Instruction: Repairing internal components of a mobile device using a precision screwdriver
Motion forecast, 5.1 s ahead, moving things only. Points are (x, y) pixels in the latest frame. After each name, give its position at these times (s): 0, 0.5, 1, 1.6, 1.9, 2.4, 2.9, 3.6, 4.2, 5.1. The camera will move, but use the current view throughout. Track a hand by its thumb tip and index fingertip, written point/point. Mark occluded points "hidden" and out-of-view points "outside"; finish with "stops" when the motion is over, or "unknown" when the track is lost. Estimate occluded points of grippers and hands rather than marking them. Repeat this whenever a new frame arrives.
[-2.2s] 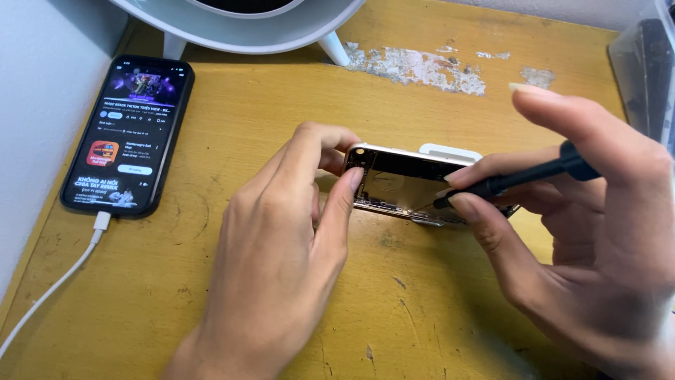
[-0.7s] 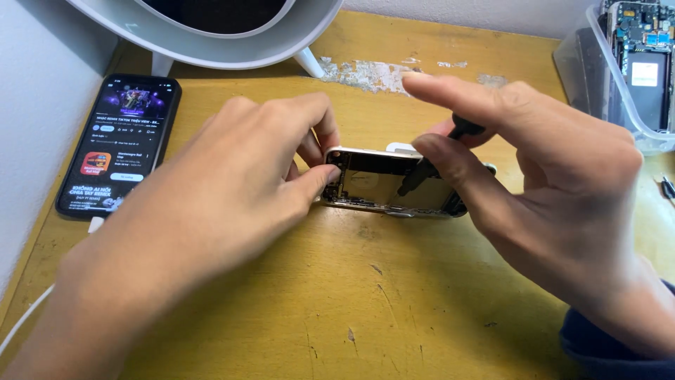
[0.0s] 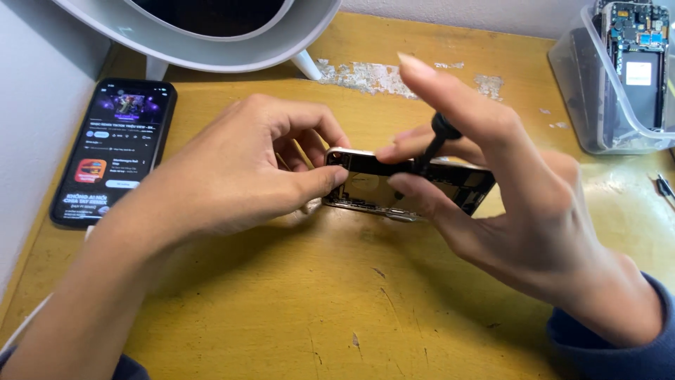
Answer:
black precision screwdriver: (425, 158) (503, 141) (481, 214) (465, 206) (483, 201) (504, 197) (509, 198) (516, 194) (514, 196) (520, 193)
left hand: (342, 177)/(344, 177) (346, 174)/(339, 175) (356, 178)/(354, 132) (374, 214)/(349, 203) (378, 240)/(355, 220) (389, 229)/(367, 224) (392, 222)/(370, 218) (389, 225)/(370, 227) (392, 232)/(378, 231) (411, 236)/(391, 229)
right hand: (397, 180)/(424, 80) (452, 167)/(489, 115) (427, 231)/(537, 187) (419, 224)/(522, 184) (432, 212)/(544, 176) (443, 195)/(571, 166) (447, 205)/(580, 164) (455, 199)/(587, 157) (455, 198)/(581, 165) (461, 195)/(587, 163)

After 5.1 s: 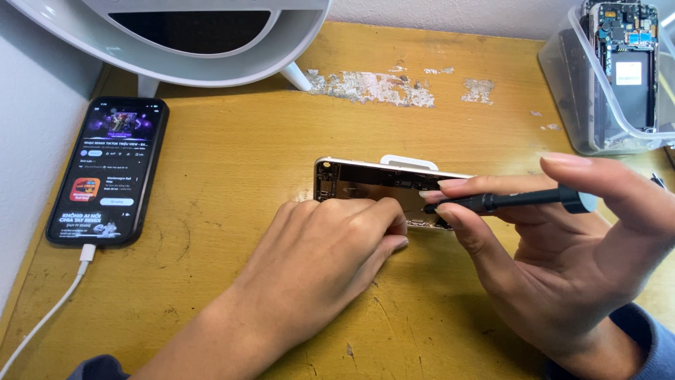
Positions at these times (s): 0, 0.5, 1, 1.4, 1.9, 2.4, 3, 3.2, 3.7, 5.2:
black precision screwdriver: (503, 201) (506, 200) (510, 199) (507, 198) (516, 201) (523, 203) (573, 222) (570, 220) (565, 223) (501, 238)
left hand: (401, 244)/(381, 237) (398, 237)/(377, 233) (394, 244)/(377, 234) (398, 238)/(372, 235) (394, 241)/(385, 232) (401, 246)/(383, 244) (409, 235)/(395, 234) (409, 234)/(398, 233) (411, 234)/(397, 235) (385, 258)/(385, 265)
right hand: (447, 203)/(565, 171) (450, 201)/(572, 169) (453, 198)/(575, 168) (451, 199)/(573, 166) (456, 207)/(586, 169) (462, 203)/(596, 165) (529, 214)/(518, 211) (517, 214)/(510, 213) (504, 223)/(531, 192) (433, 240)/(551, 171)

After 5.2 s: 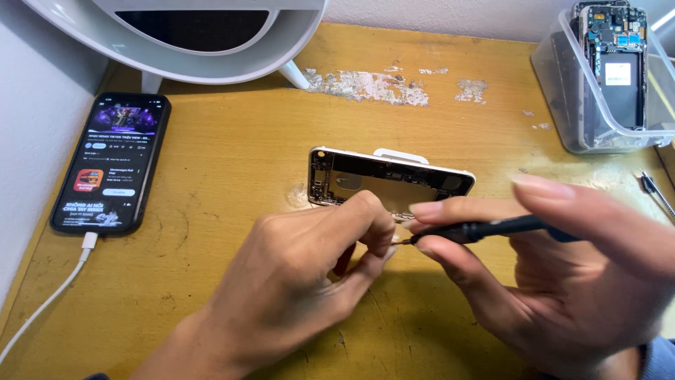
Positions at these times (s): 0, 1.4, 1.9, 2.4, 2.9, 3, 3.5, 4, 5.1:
black precision screwdriver: (488, 228) (413, 189) (416, 186) (421, 180) (418, 183) stops
left hand: (378, 248)/(376, 253) (354, 298)/(327, 270) (431, 365)/(415, 306) (442, 369)/(436, 324) (433, 377)/(409, 331) (428, 379)/(405, 328) (299, 296)/(275, 237) (339, 132)/(342, 139) (351, 145)/(355, 174)
right hand: (424, 232)/(534, 163) (389, 208)/(450, 159) (391, 207)/(448, 152) (395, 201)/(450, 141) (397, 203)/(445, 147) (397, 204)/(446, 145) (400, 201)/(454, 142) (396, 205)/(451, 148) (396, 206)/(451, 152)

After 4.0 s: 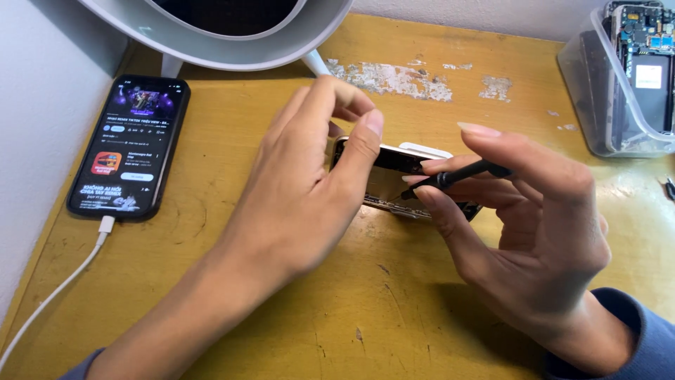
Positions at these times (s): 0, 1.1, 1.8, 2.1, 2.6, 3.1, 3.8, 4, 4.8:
black precision screwdriver: (451, 177) (454, 178) (457, 178) (459, 180) (464, 179) (461, 179) (469, 175) (463, 177) (464, 181)
left hand: (375, 118)/(373, 127) (380, 134)/(381, 164) (379, 214)/(391, 128) (386, 213)/(391, 133) (388, 210)/(389, 123) (381, 212)/(387, 126) (384, 209)/(388, 121) (378, 212)/(384, 127) (382, 204)/(386, 114)
right hand: (424, 197)/(490, 139) (424, 199)/(490, 144) (428, 196)/(497, 142) (430, 196)/(500, 139) (433, 193)/(507, 136) (430, 195)/(500, 138) (440, 188)/(514, 134) (437, 191)/(505, 139) (434, 195)/(509, 140)

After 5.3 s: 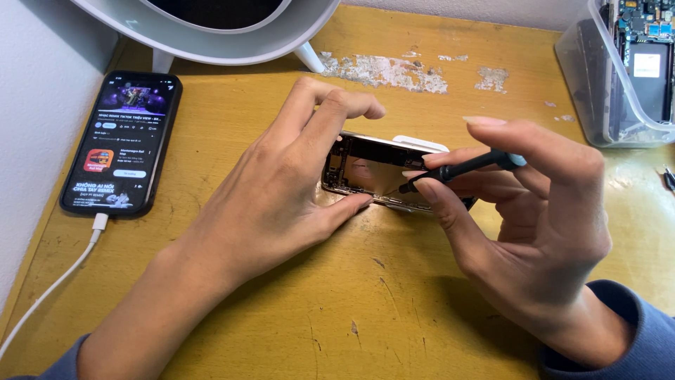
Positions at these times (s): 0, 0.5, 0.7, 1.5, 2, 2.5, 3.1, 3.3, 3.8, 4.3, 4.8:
left hand: (357, 198)/(374, 120) (361, 201)/(369, 123) (364, 202)/(368, 123) (380, 199)/(366, 131) (369, 199)/(363, 141) (378, 190)/(368, 147) (364, 190)/(365, 147) (364, 191)/(365, 147) (361, 189)/(367, 141) (358, 200)/(368, 156) (369, 200)/(369, 162)
right hand: (428, 183)/(499, 130) (422, 193)/(493, 142) (421, 192)/(493, 141) (434, 182)/(507, 132) (426, 192)/(494, 141) (434, 188)/(509, 138) (424, 195)/(500, 144) (427, 193)/(498, 143) stops

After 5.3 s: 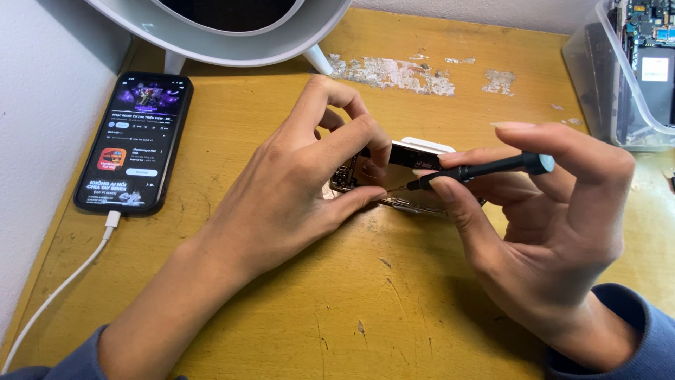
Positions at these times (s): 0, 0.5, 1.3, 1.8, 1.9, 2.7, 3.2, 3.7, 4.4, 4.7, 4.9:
left hand: (380, 194)/(374, 166) (372, 204)/(373, 170) (367, 204)/(377, 180) (375, 200)/(376, 187) (376, 203)/(377, 187) (386, 203)/(381, 188) (377, 201)/(380, 187) (383, 203)/(376, 187) (380, 202)/(378, 189) (379, 206)/(367, 198) (384, 198)/(371, 190)
right hand: (443, 184)/(522, 139) (434, 193)/(508, 148) (438, 193)/(511, 146) (435, 191)/(510, 145) (439, 189)/(514, 145) (436, 188)/(507, 141) (441, 188)/(512, 145) (437, 189)/(506, 144) (443, 189)/(515, 143) (446, 184)/(523, 140) (445, 183)/(521, 139)

